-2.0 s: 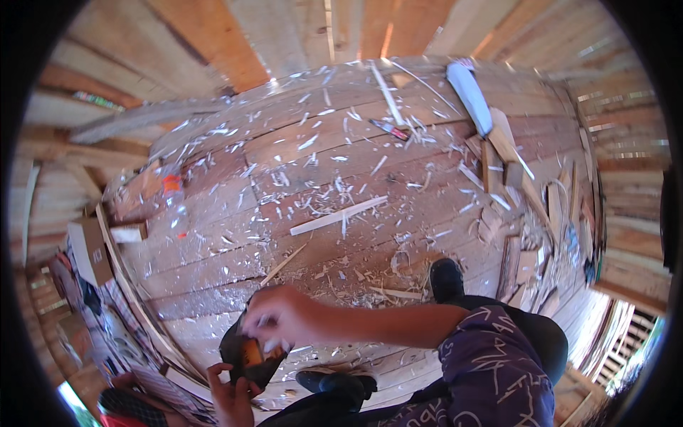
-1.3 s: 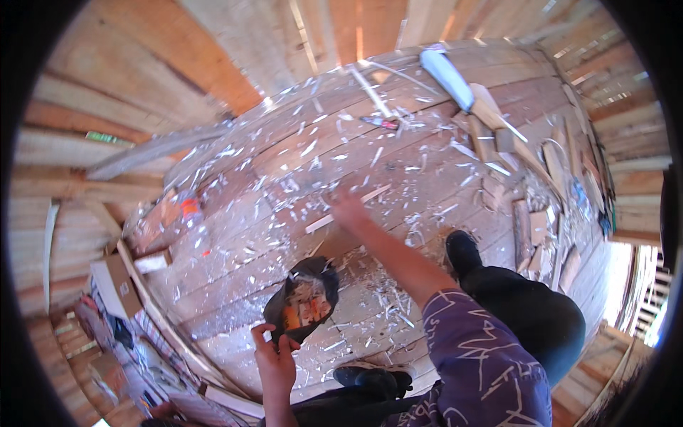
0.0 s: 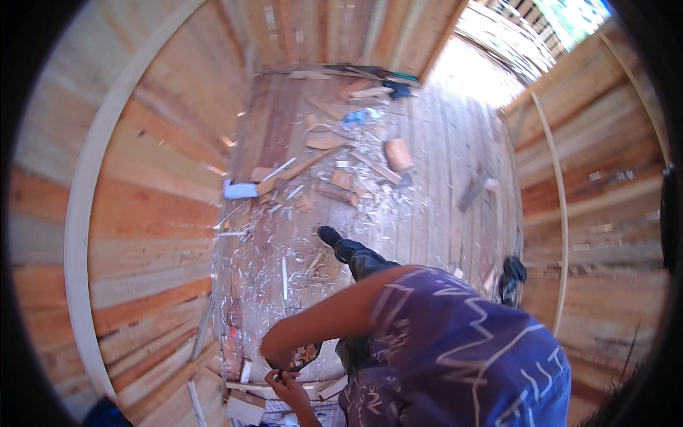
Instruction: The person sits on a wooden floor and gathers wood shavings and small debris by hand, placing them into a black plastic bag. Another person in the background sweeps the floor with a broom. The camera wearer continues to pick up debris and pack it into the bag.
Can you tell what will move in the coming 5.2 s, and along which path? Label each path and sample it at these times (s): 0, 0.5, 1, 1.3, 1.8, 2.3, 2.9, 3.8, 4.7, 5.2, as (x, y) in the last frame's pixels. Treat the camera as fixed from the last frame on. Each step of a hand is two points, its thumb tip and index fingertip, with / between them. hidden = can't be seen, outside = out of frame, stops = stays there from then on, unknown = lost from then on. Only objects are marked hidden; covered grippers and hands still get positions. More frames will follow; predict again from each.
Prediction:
open black plastic bag: (300, 354) (305, 350) (409, 272) (390, 205) (356, 197) (355, 189) (359, 172) (370, 190) (383, 196) (382, 197)
short flat wooden plank: (375, 167) (375, 167) (375, 167) (375, 167) (375, 167) (375, 167) (375, 167) (375, 167) (378, 139) (376, 138)
bunch of long wood shavings: hidden hidden hidden hidden (363, 143) (363, 152) (365, 179) (368, 178) (380, 184) (379, 187)
left hand: (283, 372)/(276, 371) (305, 372)/(299, 369) (389, 309)/(381, 312) (379, 223)/(371, 224) (355, 207)/(347, 209) (355, 198)/(347, 200) (365, 178)/(358, 182) (376, 200)/(369, 208) (394, 200)/(387, 218) (396, 200)/(388, 217)
right hand: (288, 365)/(281, 359) (364, 335)/(346, 318) (460, 147)/(455, 137) (445, 153)/(437, 141) (373, 151)/(366, 133) (369, 156)/(367, 152) (372, 178)/(368, 179) (362, 162)/(353, 166) (375, 134)/(373, 133) (368, 166)/(358, 170)

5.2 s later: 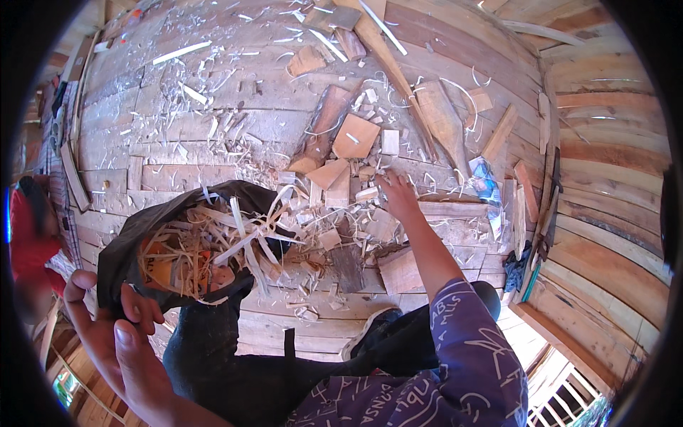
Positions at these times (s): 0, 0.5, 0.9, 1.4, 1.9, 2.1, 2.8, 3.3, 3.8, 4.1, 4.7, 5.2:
open black plastic bag: (194, 243) (160, 262) (143, 279) (150, 303) (150, 313) (147, 324) (241, 278) (268, 285) (291, 262) (328, 245) (330, 228) (334, 231)
bunch of long wood shavings: (252, 230) (214, 244) (173, 249) hidden hidden hidden hidden hidden hidden hidden hidden hidden
handful of curly wood shavings: hidden (410, 188) (320, 204) (237, 275) (199, 274) (190, 292) hidden hidden hidden hidden hidden hidden
left hand: (118, 327)/(92, 264) (73, 334)/(61, 289) (93, 324)/(76, 289) (93, 345)/(85, 299) (109, 328)/(115, 276) (103, 319)/(109, 273) (202, 301)/(167, 260) (221, 289)/(179, 250) (262, 280)/(248, 241) (280, 235)/(272, 205) (299, 239)/(294, 209) (293, 235)/(282, 203)
right hand: (387, 199)/(378, 179) (413, 195)/(414, 186) (304, 218)/(296, 194) (251, 290)/(226, 277) (205, 275)/(200, 271) (206, 292)/(192, 285) (294, 247)/(303, 237) (349, 275)/(358, 260) (354, 289)/(322, 253) (370, 246)/(374, 215) (337, 230)/(356, 225) (440, 224)/(448, 215)

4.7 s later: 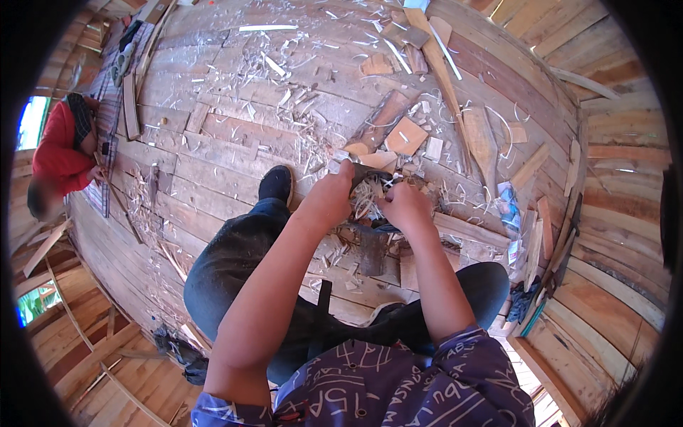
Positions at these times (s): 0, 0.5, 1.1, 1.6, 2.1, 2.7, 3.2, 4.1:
open black plastic bag: (371, 197) (374, 199) (366, 201) (381, 200) (377, 194) (374, 195) (320, 163) (284, 150)
left hand: (343, 199)/(346, 172) (339, 195)/(337, 165) (344, 199)/(344, 169) (342, 196)/(344, 171) (341, 202)/(340, 176) (336, 193)/(329, 169) (279, 159)/(274, 135) (212, 135)/(193, 98)
right hand: (376, 202)/(392, 203) (465, 200)/(471, 198) (377, 189)/(384, 189) (435, 178)/(442, 171) (353, 198)/(352, 193) (352, 200)/(354, 186) (383, 204)/(385, 195) (403, 221)/(404, 206)

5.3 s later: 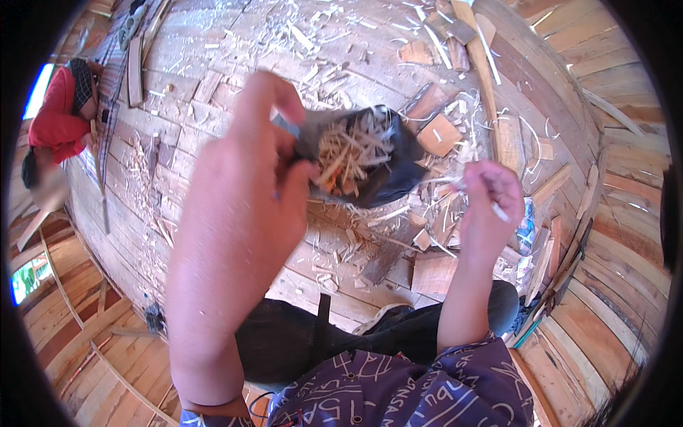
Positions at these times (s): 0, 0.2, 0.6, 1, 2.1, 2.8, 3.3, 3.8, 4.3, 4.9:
open black plastic bag: (354, 155) (377, 180) (309, 148) (297, 97) (165, 369) (175, 377) (171, 351) (191, 326) (190, 334) (189, 338)
left hand: (293, 167)/(287, 120) (311, 200)/(307, 154) (289, 192)/(291, 147) (279, 108)/(271, 81) (176, 385)/(184, 395) (180, 396)/(200, 406) (168, 354)/(178, 358) (186, 341)/(191, 345) (183, 344)/(191, 350) (183, 349)/(193, 355)
right hand: (459, 174)/(466, 164) (344, 203)/(346, 189) (372, 221)/(353, 173) (453, 317)/(458, 260) (44, 264)/(53, 246) (49, 229)/(58, 236) (110, 271)/(111, 271) (156, 277)/(147, 275) (174, 300)/(169, 305) (189, 305)/(184, 310)

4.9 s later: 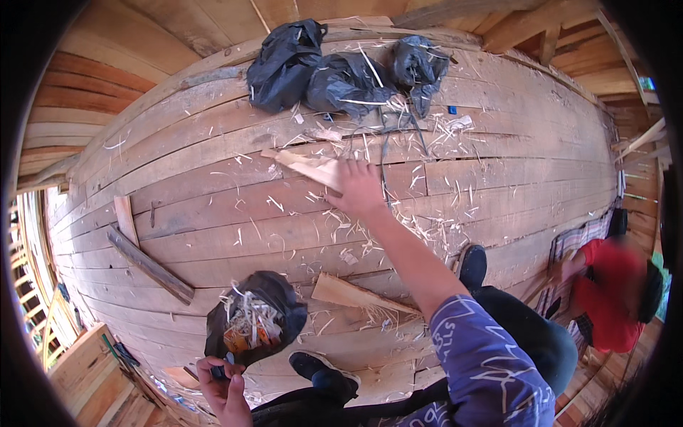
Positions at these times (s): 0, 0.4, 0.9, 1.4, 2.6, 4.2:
open black plastic bag: (254, 319) (247, 311) (247, 303) (270, 275) (243, 285) (237, 328)
pale broken wood piece: (318, 171) (231, 220) stops
left hand: (237, 375)/(218, 360) (222, 369)/(203, 354) (225, 361)/(205, 344) (251, 310)/(235, 293) (213, 295)/(205, 291) (239, 349)/(216, 343)
right hand: (335, 189)/(344, 164) (276, 211)/(284, 181) (425, 208)/(448, 192) (377, 245)/(396, 226) (348, 207)/(364, 173) (338, 232)/(331, 228)

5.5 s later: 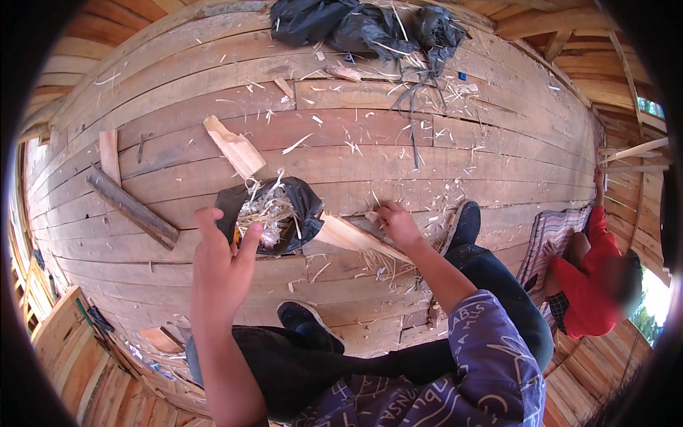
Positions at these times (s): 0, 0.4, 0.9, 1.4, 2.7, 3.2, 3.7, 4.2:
open black plastic bag: (269, 216) (274, 217) (259, 220) (259, 228) (297, 237) (315, 212) (293, 245) (300, 240)
left hand: (254, 225)/(223, 216) (258, 220)/(236, 213) (229, 232)/(211, 227) (228, 245)/(210, 242) (258, 274)/(238, 266) (254, 266)/(242, 259) (264, 296)/(243, 284) (270, 292)/(247, 282)
right hand: (381, 220)/(376, 208) (366, 189)/(367, 180) (334, 173)/(335, 156) (343, 163)/(342, 152) (448, 98)/(451, 92) (329, 237)/(310, 224) (404, 66)/(412, 60) (417, 90)/(417, 87)

